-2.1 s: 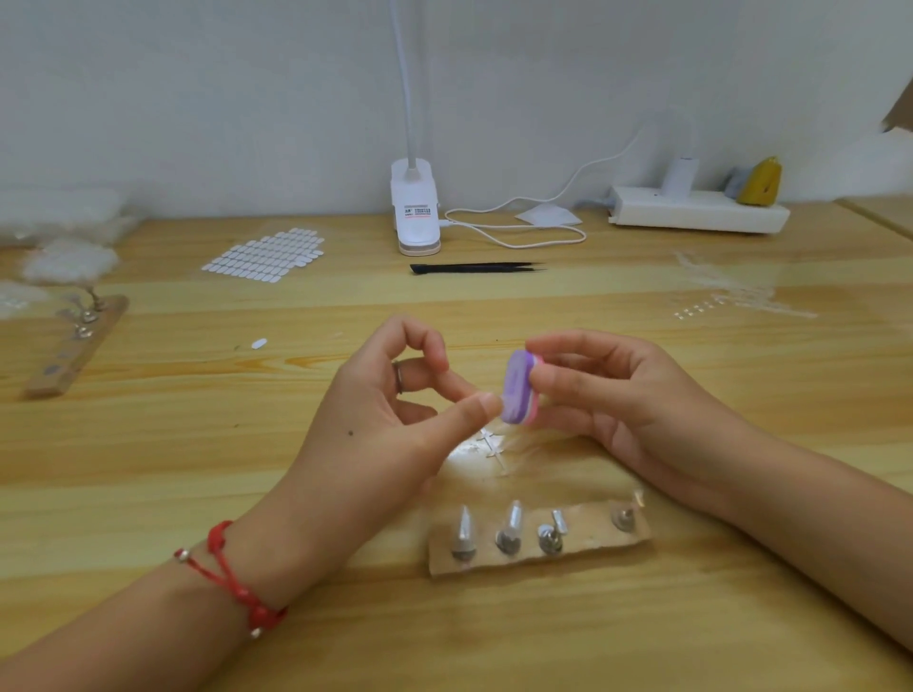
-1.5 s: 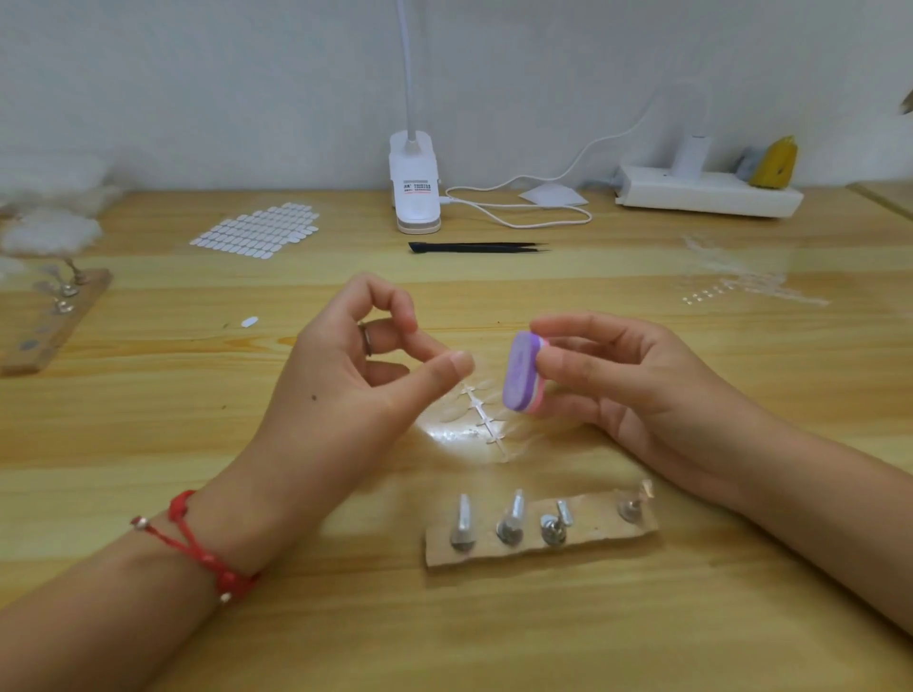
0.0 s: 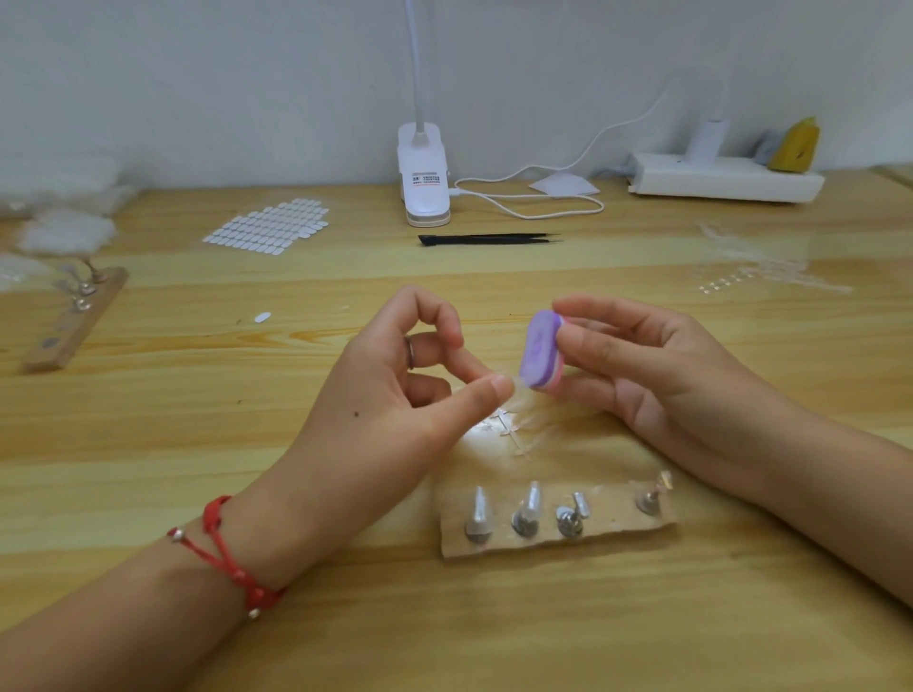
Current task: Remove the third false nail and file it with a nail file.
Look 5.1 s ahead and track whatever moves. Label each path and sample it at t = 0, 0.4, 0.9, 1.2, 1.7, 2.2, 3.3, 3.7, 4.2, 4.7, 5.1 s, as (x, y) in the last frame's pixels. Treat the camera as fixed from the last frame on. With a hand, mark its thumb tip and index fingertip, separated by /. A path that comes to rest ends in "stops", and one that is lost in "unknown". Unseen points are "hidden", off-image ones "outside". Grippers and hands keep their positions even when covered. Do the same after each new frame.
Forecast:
purple and pink nail buffer: (542, 348) (524, 389) (531, 369) (528, 381) (529, 382) (529, 383) (529, 379) (531, 379) (531, 370) (536, 364) (538, 354)
clear false nail: (512, 381) (498, 370) (507, 365) (505, 352) (504, 352) (503, 355) (501, 366) (505, 377) (509, 381) (517, 391) (521, 395)
left hand: (519, 378)/(458, 344) (504, 368)/(447, 339) (510, 368)/(473, 343) (513, 360)/(476, 334) (520, 358)/(467, 335) (513, 358)/(461, 332) (502, 363)/(457, 342) (503, 373)/(463, 348) (513, 382)/(465, 351) (527, 386)/(475, 358) (531, 404)/(489, 363)
right hand: (571, 353)/(546, 323) (541, 389)/(520, 335) (554, 378)/(530, 324) (544, 385)/(526, 336) (557, 382)/(529, 335) (544, 383)/(526, 335) (553, 381)/(530, 347) (553, 382)/(529, 345) (562, 374)/(540, 337) (561, 358)/(548, 327) (564, 352)/(540, 317)

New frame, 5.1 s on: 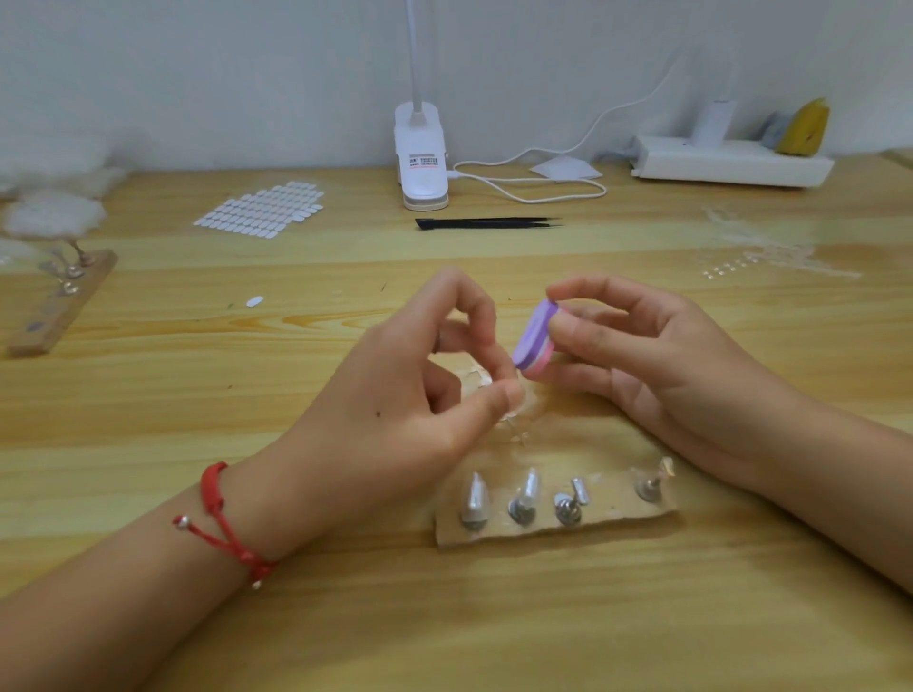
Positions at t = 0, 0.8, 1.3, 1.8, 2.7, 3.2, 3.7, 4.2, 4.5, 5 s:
purple and pink nail buffer: (536, 337) (538, 342) (535, 355) (541, 349) (537, 355) (537, 359) (546, 351) (539, 354) (539, 353) (608, 356)
clear false nail: (518, 378) (501, 362) (515, 366) (511, 367) (505, 368) (515, 378) (507, 381) (513, 367) (511, 364) (516, 345)
left hand: (529, 387)/(485, 345) (504, 362)/(474, 322) (517, 364)/(496, 336) (495, 372)/(489, 357) (507, 365)/(489, 344) (509, 372)/(494, 352) (506, 374)/(484, 355) (514, 367)/(490, 336) (511, 360)/(483, 345) (529, 342)/(447, 314)
right hand: (564, 335)/(539, 299) (562, 334)/(535, 289) (557, 352)/(529, 297) (551, 340)/(531, 295) (559, 346)/(537, 302) (554, 355)/(537, 310) (559, 339)/(544, 298) (556, 346)/(543, 304) (554, 349)/(544, 307) (593, 344)/(562, 323)

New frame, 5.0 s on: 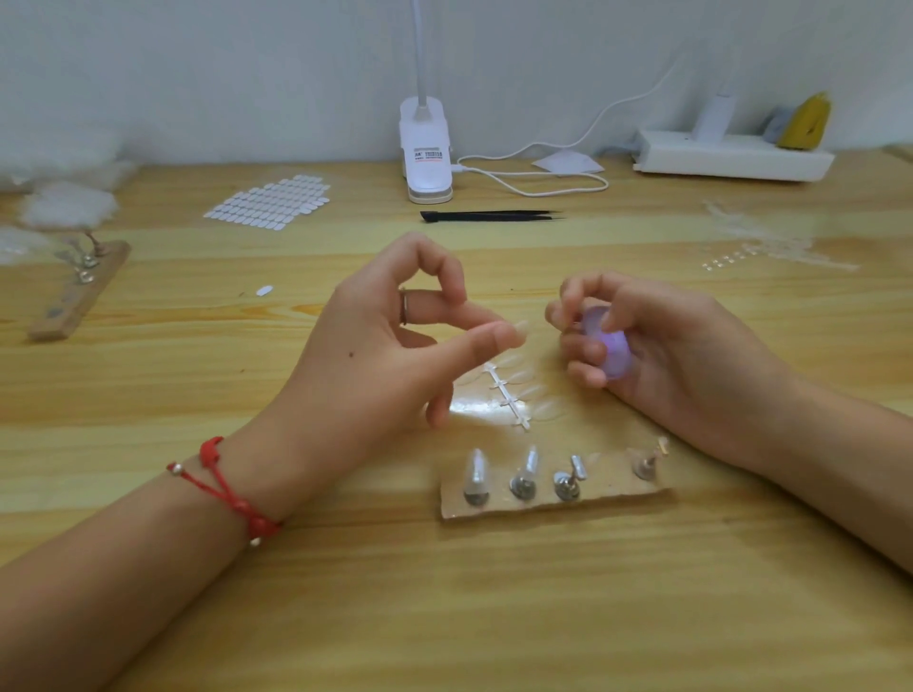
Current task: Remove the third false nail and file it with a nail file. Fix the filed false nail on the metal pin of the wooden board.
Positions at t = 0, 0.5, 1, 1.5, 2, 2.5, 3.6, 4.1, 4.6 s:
purple and pink nail buffer: (606, 342) (613, 347) (649, 383) (764, 353) (643, 382) (643, 390) (657, 388) stops
clear false nail: (518, 330) (532, 341) (545, 344) (462, 335) (473, 346) (472, 350) (571, 455) (571, 458) (561, 463)
left hand: (530, 327)/(452, 299) (549, 342)/(482, 302) (572, 381)/(570, 328) (501, 363)/(477, 318) (494, 369)/(485, 331) (493, 374)/(487, 334) (613, 504)/(598, 437) (606, 499)/(596, 441) (628, 494)/(602, 325)
right hand: (592, 331)/(562, 310) (537, 351)/(519, 357) (566, 343)/(548, 371) (660, 518)/(588, 413) (575, 529)/(540, 487) (564, 503)/(542, 488) (575, 488)/(559, 479) (576, 496)/(570, 487) (576, 496)/(571, 489)

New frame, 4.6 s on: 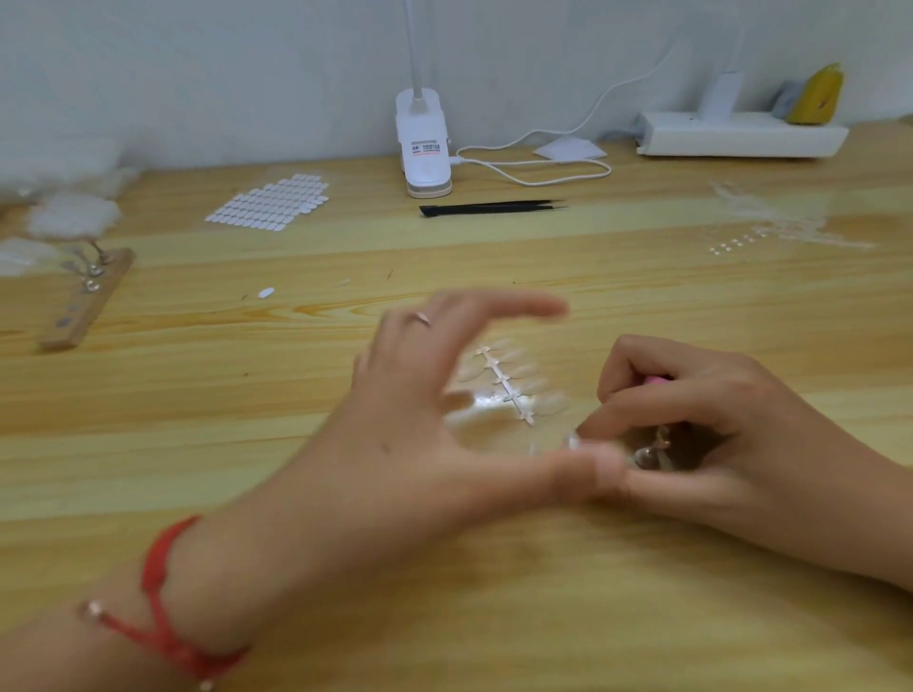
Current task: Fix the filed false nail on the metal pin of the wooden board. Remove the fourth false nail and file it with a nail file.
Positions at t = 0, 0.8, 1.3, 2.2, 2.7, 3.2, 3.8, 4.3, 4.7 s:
purple and pink nail buffer: (656, 382) (700, 386) (616, 316) (603, 322) (611, 339) (606, 340) (607, 332) (609, 330) (584, 312)
clear plastic strip of false nails: (506, 385) (506, 383) (494, 345) (540, 338) (546, 350) (545, 365) (546, 352) (548, 351) (507, 402)
clear false nail: hidden hidden hidden (492, 304) (495, 315) (499, 325) (501, 319) (482, 305) (467, 288)
left hand: (630, 490)/(601, 317) (495, 366)/(484, 352) (493, 331)/(471, 298) (495, 311)/(497, 313) (499, 327)/(500, 329) (502, 333)/(506, 335) (505, 334)/(506, 335) (488, 315)/(487, 321) (464, 295)/(476, 312)
right hand: (580, 491)/(575, 484) (627, 428)/(569, 384) (528, 340)/(501, 280) (511, 316)/(508, 314) (517, 332)/(519, 334) (514, 336)/(513, 351) (526, 324)/(518, 330) (522, 332)/(509, 325) (567, 308)/(507, 263)

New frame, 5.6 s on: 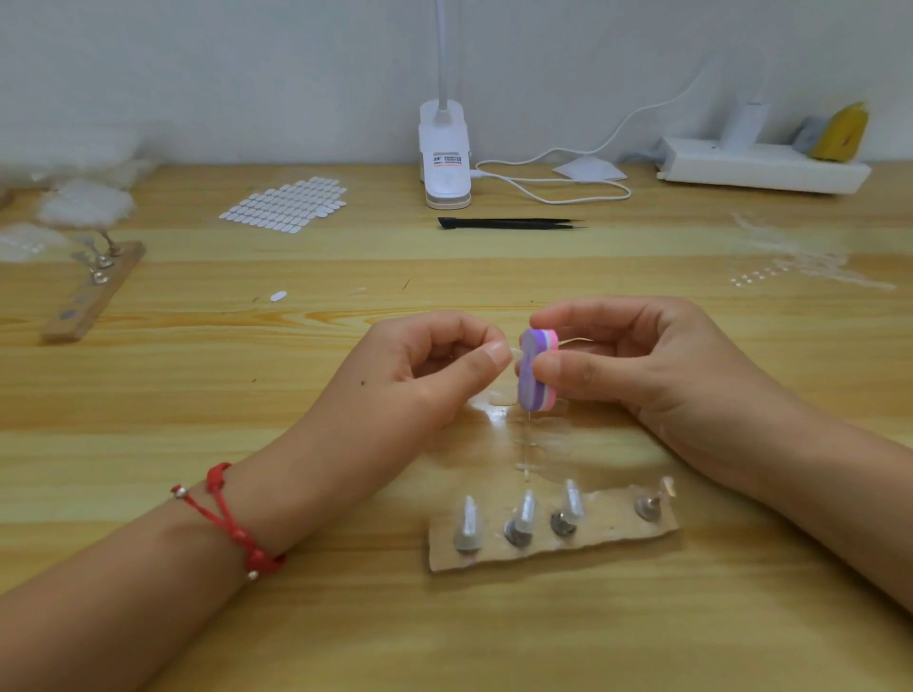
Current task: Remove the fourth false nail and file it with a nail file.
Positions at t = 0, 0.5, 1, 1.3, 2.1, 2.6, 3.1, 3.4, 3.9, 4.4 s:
purple and pink nail buffer: (538, 370) (537, 373) (540, 371) (540, 375) (546, 361) (548, 359) (540, 384) (551, 351) (548, 364) (549, 365)
clear false nail: (514, 351) (519, 362) (522, 363) (520, 360) (524, 373) (524, 373) (518, 368) (529, 386) (526, 379) (526, 372)
left hand: (515, 345)/(522, 371) (521, 357)/(527, 386) (530, 354)/(525, 382) (521, 356)/(528, 382) (539, 370)/(528, 395) (535, 371)/(527, 392) (520, 364)/(524, 390) (531, 379)/(528, 408) (529, 375)/(525, 404) (524, 369)/(525, 397)
right hand: (547, 385)/(521, 329) (546, 383)/(516, 327) (557, 384)/(520, 331) (555, 386)/(518, 332) (558, 365)/(525, 323) (559, 362)/(525, 318) (549, 391)/(514, 342) (565, 348)/(526, 315) (558, 358)/(520, 323) (560, 360)/(517, 328)

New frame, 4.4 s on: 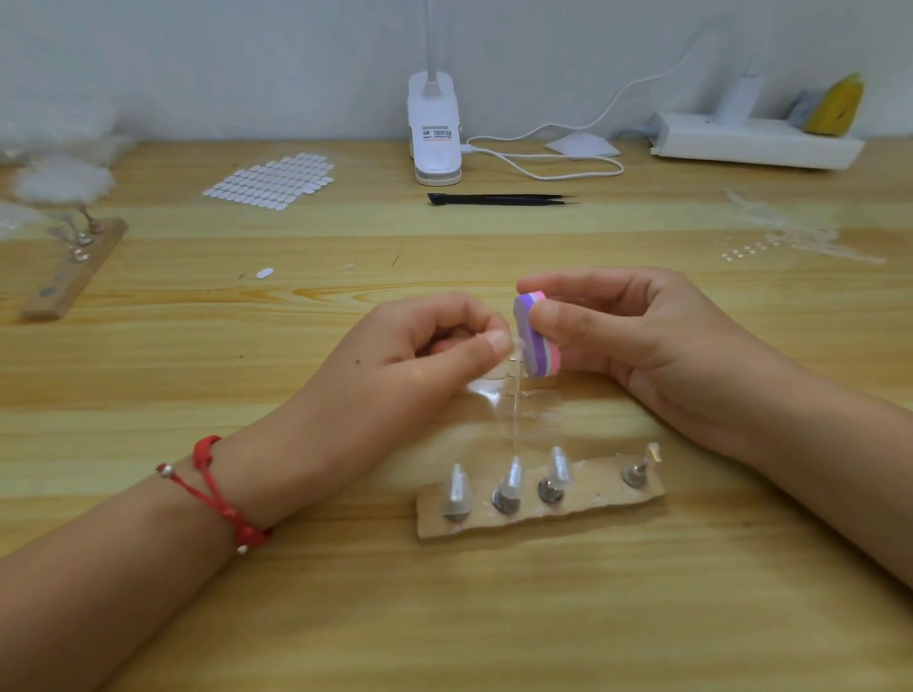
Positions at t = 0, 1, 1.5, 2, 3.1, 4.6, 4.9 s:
purple and pink nail buffer: (536, 334) (532, 341) (538, 317) (524, 318) (525, 315) (546, 293) (548, 288)
clear false nail: (514, 342) (513, 337) (540, 395) (494, 315) (513, 350) stops
left hand: (512, 339)/(512, 368) (516, 337)/(516, 362) (544, 383)/(533, 404) (492, 311)/(491, 333) (513, 340)/(509, 369) (512, 333)/(507, 355) (514, 332)/(509, 354)
right hand: (547, 328)/(505, 298) (528, 331)/(502, 297) (547, 306)/(516, 280) (552, 336)/(508, 284) (549, 340)/(513, 280) (566, 307)/(551, 259) (570, 310)/(557, 257)

